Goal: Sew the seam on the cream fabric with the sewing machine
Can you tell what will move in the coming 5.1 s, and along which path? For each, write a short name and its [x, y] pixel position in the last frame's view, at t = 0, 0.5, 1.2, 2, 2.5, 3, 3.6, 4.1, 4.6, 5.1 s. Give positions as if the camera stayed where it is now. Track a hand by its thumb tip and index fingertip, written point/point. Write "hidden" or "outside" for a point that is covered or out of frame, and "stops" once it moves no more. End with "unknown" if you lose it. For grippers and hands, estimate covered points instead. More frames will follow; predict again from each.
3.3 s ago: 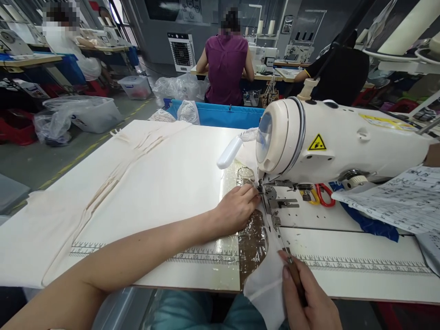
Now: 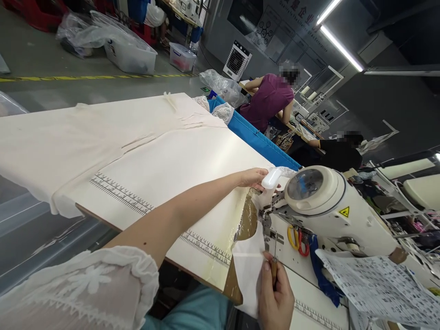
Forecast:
left hand: [274, 185]/[278, 180] [260, 202]/[263, 196] [254, 208]/[260, 201] [256, 204]/[257, 203] [258, 208]/[262, 200] [254, 200]/[254, 196] [254, 204]/[253, 198] [255, 204]/[253, 201] [254, 208]/[254, 202] [249, 204]/[252, 196]

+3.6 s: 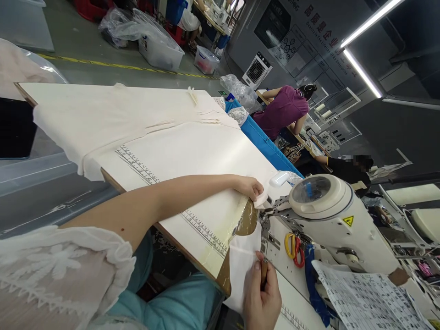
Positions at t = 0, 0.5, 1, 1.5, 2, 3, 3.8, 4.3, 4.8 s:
cream fabric piece: [244, 254] [244, 254] [244, 255] [244, 255] [244, 254] [246, 252] [243, 254] [241, 244] [236, 242]
left hand: [256, 203]/[256, 197] [257, 204]/[256, 200] [256, 207]/[257, 201] [252, 203]/[255, 195] [255, 201]/[254, 196] [270, 190]/[263, 183] [256, 180]/[255, 177] [251, 221]/[257, 220] [260, 219]/[255, 221]
right hand: [255, 263]/[255, 255] [256, 263]/[255, 255] [255, 265]/[255, 255] [255, 264]/[255, 254] [256, 264]/[255, 255] [257, 266]/[255, 253] [260, 265]/[255, 253] [261, 270]/[260, 253] [263, 270]/[262, 250]

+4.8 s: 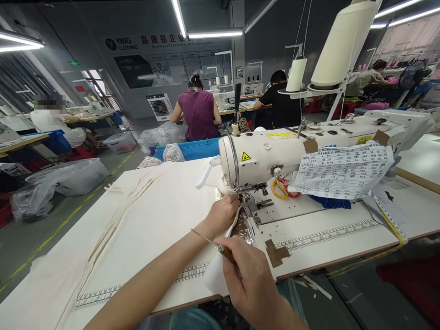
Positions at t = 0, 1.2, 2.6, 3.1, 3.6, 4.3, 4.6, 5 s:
cream fabric piece: [221, 249] [237, 225] [239, 229] [248, 250] [248, 251] [249, 249] [249, 249] [246, 244]
wooden-handled awl: [221, 248] [252, 218] [251, 219] hidden hidden [266, 256] [263, 252] [257, 244]
left hand: [238, 205]/[239, 208] [237, 202]/[235, 207] [234, 205]/[241, 207] [238, 215]/[243, 209] [237, 219]/[245, 210] [241, 223]/[245, 208] [242, 227]/[246, 211] [244, 227]/[245, 211]
right hand: [227, 256]/[213, 246] [256, 223]/[251, 217] [257, 227]/[252, 217] unknown

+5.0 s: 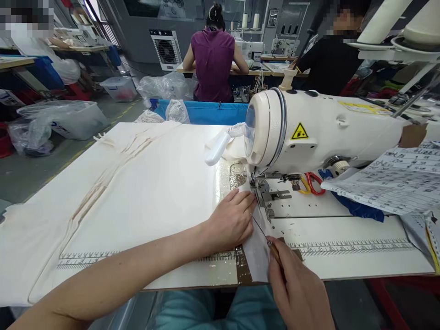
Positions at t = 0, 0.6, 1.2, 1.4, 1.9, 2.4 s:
cream fabric piece: [256, 240] [248, 225] [255, 226] [255, 216] [242, 187] [241, 181]
wooden-handled awl: [272, 247] [264, 231] [276, 245] [291, 244] [296, 244] [298, 243]
left hand: [254, 219]/[258, 200] [246, 201]/[251, 190] [252, 213]/[256, 197] [256, 217]/[256, 199] [256, 221]/[257, 203] [256, 223]/[257, 207]
right hand: [280, 258]/[269, 239] [268, 239]/[260, 226] [276, 254]/[270, 238] [286, 249]/[280, 238] [288, 247]/[283, 239] [287, 247]/[285, 235]

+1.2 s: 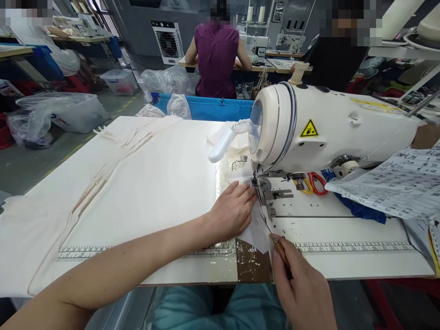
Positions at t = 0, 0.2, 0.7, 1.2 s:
cream fabric piece: [256, 225] [256, 215] [243, 185] [243, 179]
wooden-handled awl: [277, 244] [292, 244] [298, 244] [299, 243]
left hand: [253, 212]/[257, 195] [258, 216]/[257, 197] [258, 219]/[258, 202] [257, 222]/[258, 205]
right hand: [278, 253]/[271, 237] [287, 249]/[280, 237] [289, 247]/[284, 238] [289, 247]/[286, 234]

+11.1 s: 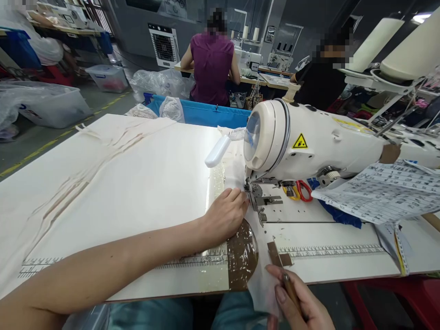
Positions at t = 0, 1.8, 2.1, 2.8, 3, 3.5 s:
cream fabric piece: [257, 234] [251, 230] [250, 226] [254, 237] [259, 241] [249, 235]
wooden-handled awl: hidden hidden hidden hidden [274, 239] [258, 221]
left hand: [243, 208]/[245, 203] [247, 219]/[247, 207] [244, 213]/[248, 202] [245, 194]/[243, 196] [243, 194]/[243, 197] [247, 193]/[246, 197]

